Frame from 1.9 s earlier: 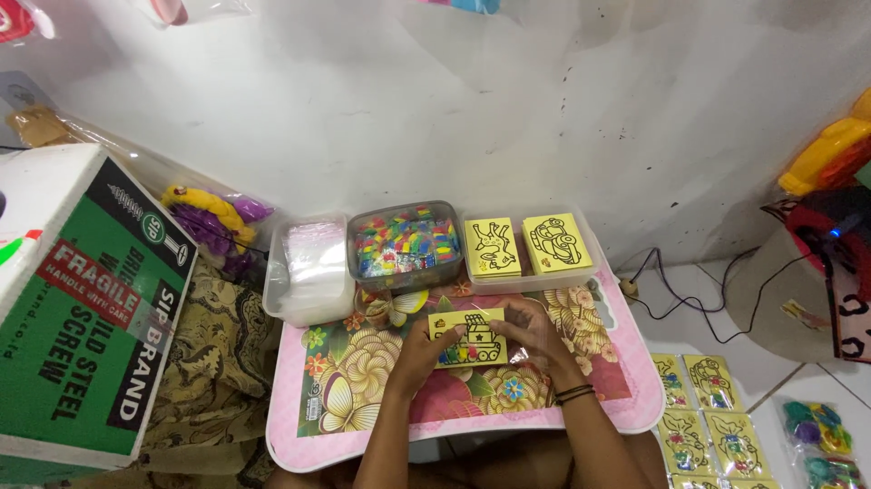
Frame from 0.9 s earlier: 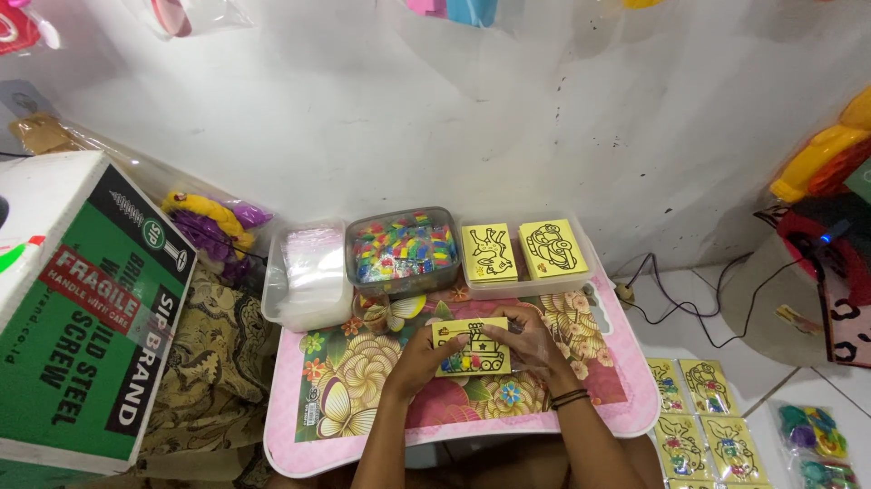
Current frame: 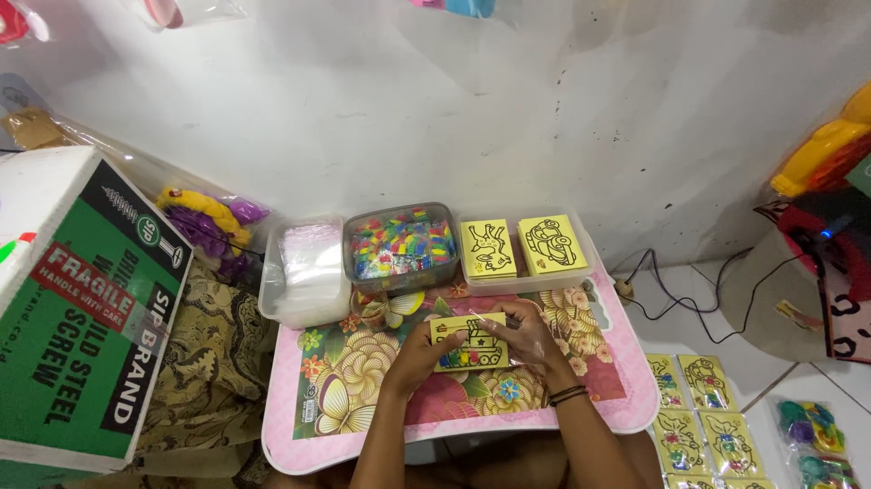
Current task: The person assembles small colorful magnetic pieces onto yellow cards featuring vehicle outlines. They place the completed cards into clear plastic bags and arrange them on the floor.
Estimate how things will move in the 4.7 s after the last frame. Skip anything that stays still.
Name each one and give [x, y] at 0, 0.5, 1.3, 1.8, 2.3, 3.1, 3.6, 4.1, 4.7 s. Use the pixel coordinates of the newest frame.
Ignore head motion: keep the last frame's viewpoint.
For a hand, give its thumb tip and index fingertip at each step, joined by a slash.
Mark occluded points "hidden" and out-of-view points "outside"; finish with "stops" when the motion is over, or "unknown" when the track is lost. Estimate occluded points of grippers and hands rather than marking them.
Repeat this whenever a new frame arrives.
yellow vehicle card in clear bag with colorful pieces: [470, 341] [463, 334] [472, 308] [467, 317] [468, 313] [471, 314] [472, 314] [474, 320] [473, 323]
left hand: [468, 335]/[475, 329] [468, 327]/[470, 321] [457, 313]/[468, 313] [460, 316]/[452, 289] [463, 317]/[455, 284] [463, 333]/[443, 294] [456, 340]/[457, 291] [454, 350]/[460, 300] [458, 346]/[464, 298]
right hand: [478, 323]/[484, 329] [495, 298]/[495, 317] [490, 313]/[490, 294] [490, 322]/[483, 295] [479, 332]/[481, 286] [482, 325]/[482, 287] [476, 318]/[484, 288] [476, 319]/[488, 297] [479, 317]/[489, 303]

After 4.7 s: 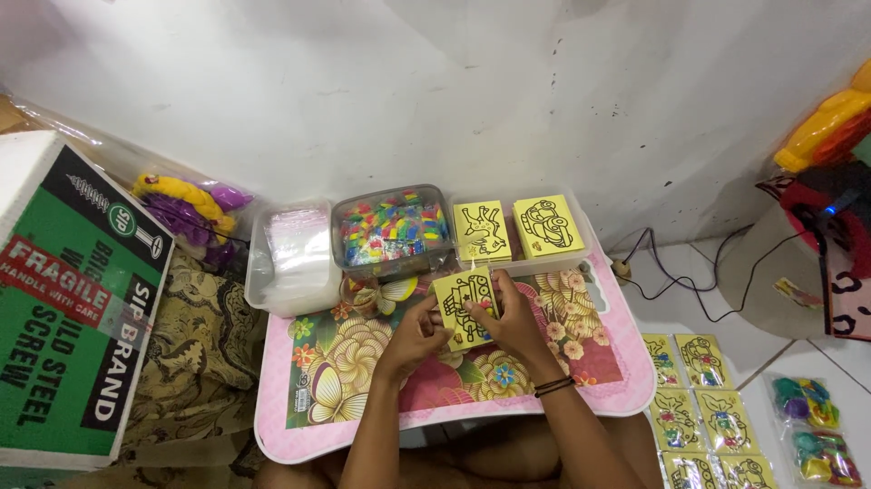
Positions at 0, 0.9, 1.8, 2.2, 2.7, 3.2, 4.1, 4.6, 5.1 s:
yellow vehicle card in clear bag with colorful pieces: [465, 308] [464, 307] [457, 300] [464, 313] [465, 320] [467, 323] [465, 331] [470, 330] [477, 329]
left hand: [450, 332]/[456, 282] [456, 313]/[451, 282] [449, 304]/[448, 274] [451, 307]/[456, 291] [438, 295]/[444, 296] [434, 299]/[426, 279] [433, 296]/[435, 295] [438, 301]/[429, 291] [469, 321]/[470, 294]
right hand: [471, 303]/[481, 287] [489, 288]/[484, 291] [490, 297]/[486, 295] [489, 295]/[488, 296] [484, 295]/[483, 297] [484, 293]/[482, 302] [488, 299]/[492, 302] [492, 291]/[486, 295] [485, 296]/[484, 294]

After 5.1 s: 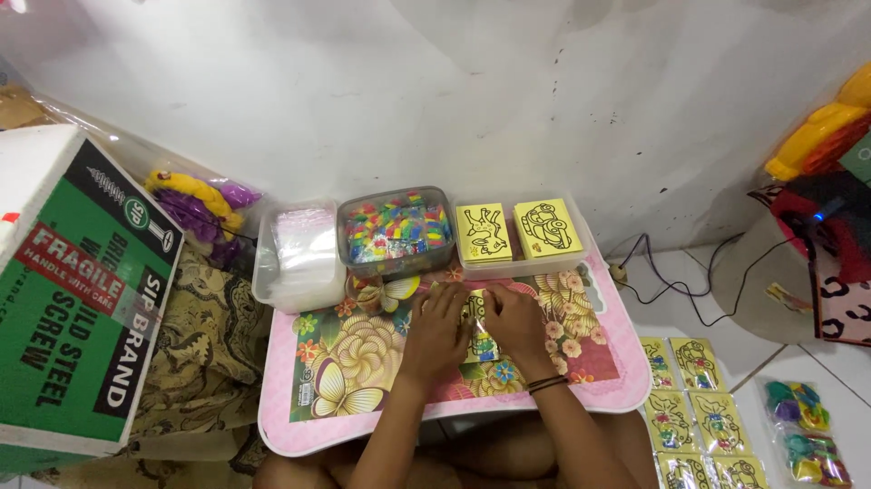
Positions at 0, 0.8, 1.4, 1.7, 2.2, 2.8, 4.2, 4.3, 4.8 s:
yellow vehicle card in clear bag with colorful pieces: [476, 327] [469, 331] [467, 330] [464, 322] [518, 306] [767, 427] [685, 483] [683, 478] [681, 476]
left hand: [469, 320]/[470, 293] [468, 315]/[467, 289] [450, 320]/[450, 290] [451, 308]/[444, 273] [440, 305]/[448, 290] [419, 303]/[426, 297] [418, 303]/[422, 297] [418, 304]/[419, 296] [427, 305]/[428, 296]
right hand: [484, 296]/[484, 294] [468, 308]/[474, 303] [479, 299]/[486, 297] [482, 313]/[485, 272] [541, 288]/[540, 284] [802, 423]/[794, 415] [710, 478]/[718, 472] [689, 474]/[698, 456] [667, 466]/[676, 446]

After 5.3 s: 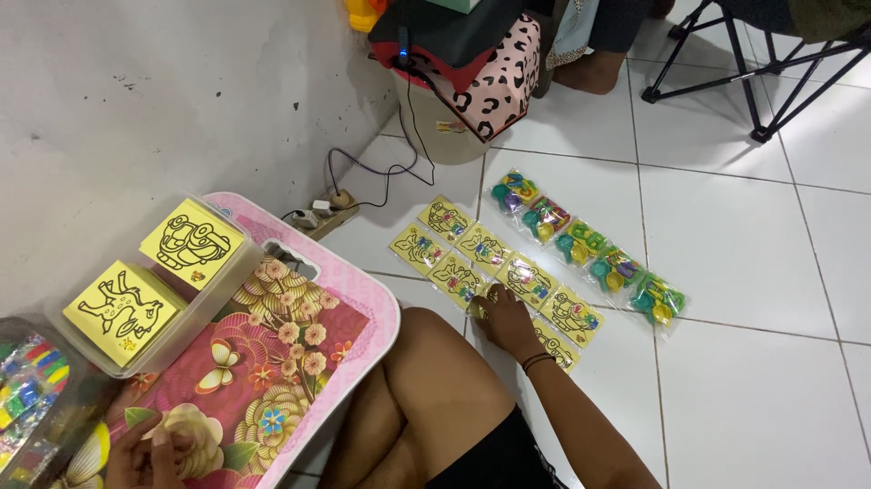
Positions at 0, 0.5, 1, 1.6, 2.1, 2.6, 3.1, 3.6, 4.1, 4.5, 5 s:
right hand: [476, 318]/[475, 300] [477, 322]/[479, 295] [506, 295]/[513, 275] [523, 286]/[518, 275] [521, 287]/[521, 284] [536, 352]/[540, 324] [545, 367]/[539, 344] [546, 351]/[547, 333] [553, 330]/[557, 304] [563, 327]/[558, 308] [519, 294]/[511, 278]

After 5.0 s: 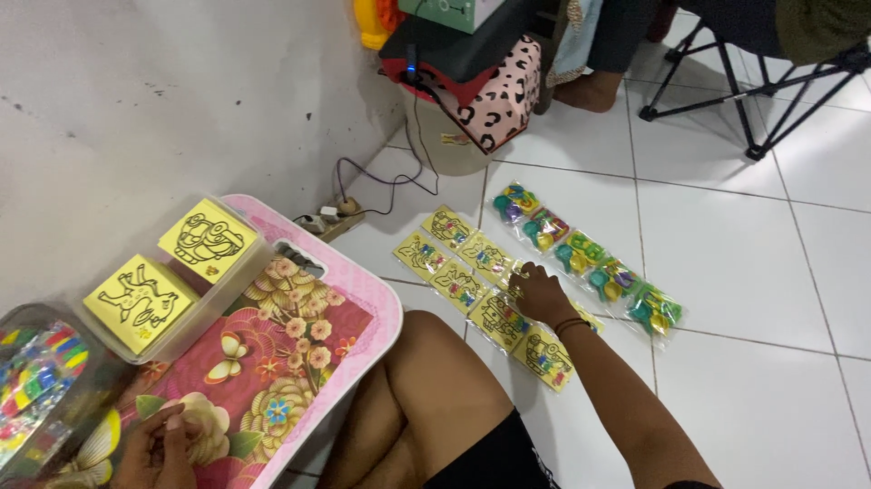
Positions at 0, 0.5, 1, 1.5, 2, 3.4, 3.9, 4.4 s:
empty clear plastic bag: hidden hidden hidden hidden hidden outside [106, 421] [206, 391]
left hand: [172, 417]/[178, 406] [172, 417]/[180, 406] [184, 419]/[194, 406] [161, 434]/[161, 413] [112, 460]/[106, 434] outside [72, 458]/[94, 427] [234, 435]/[257, 395]
right hand: [520, 300]/[512, 284] [511, 294]/[508, 283] [357, 261]/[350, 249] [180, 402]/[181, 395] [193, 390]/[204, 385] [192, 384]/[207, 380] [192, 355]/[209, 375] [194, 374]/[195, 374]

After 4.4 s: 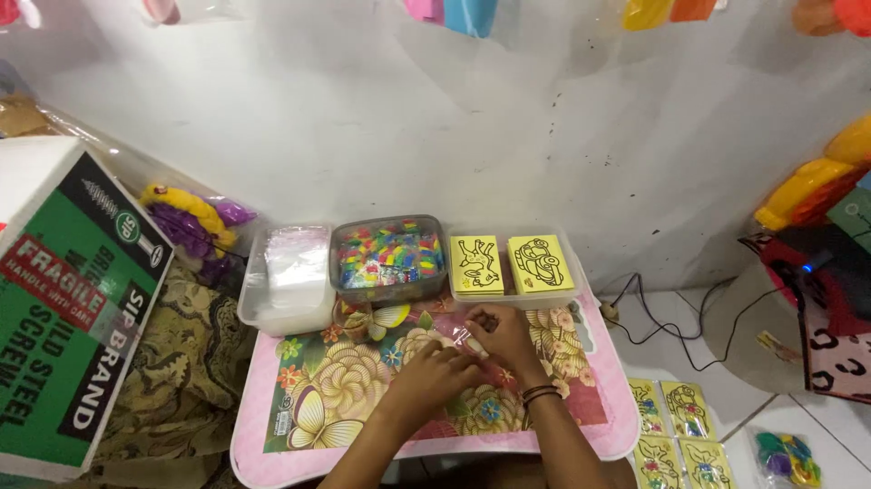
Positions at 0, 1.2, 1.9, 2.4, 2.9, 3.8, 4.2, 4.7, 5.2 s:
empty clear plastic bag: [463, 340] [438, 327] [457, 321] [461, 328] [454, 329] [458, 319] [455, 322] [454, 318] [462, 323]
left hand: [450, 382]/[486, 374] [382, 333]/[411, 366] [434, 323]/[433, 335] [431, 324]/[434, 334] [435, 330]/[442, 337] [425, 322]/[422, 344] [431, 328]/[434, 345] [426, 324]/[431, 343] [420, 320]/[416, 345]
right hand: [466, 323]/[466, 324] [489, 308]/[488, 310] [499, 302]/[493, 310] [500, 308]/[480, 310] [483, 322]/[467, 325] [492, 312]/[475, 331] [491, 316]/[472, 325] [498, 314]/[475, 299] [516, 305]/[498, 332]

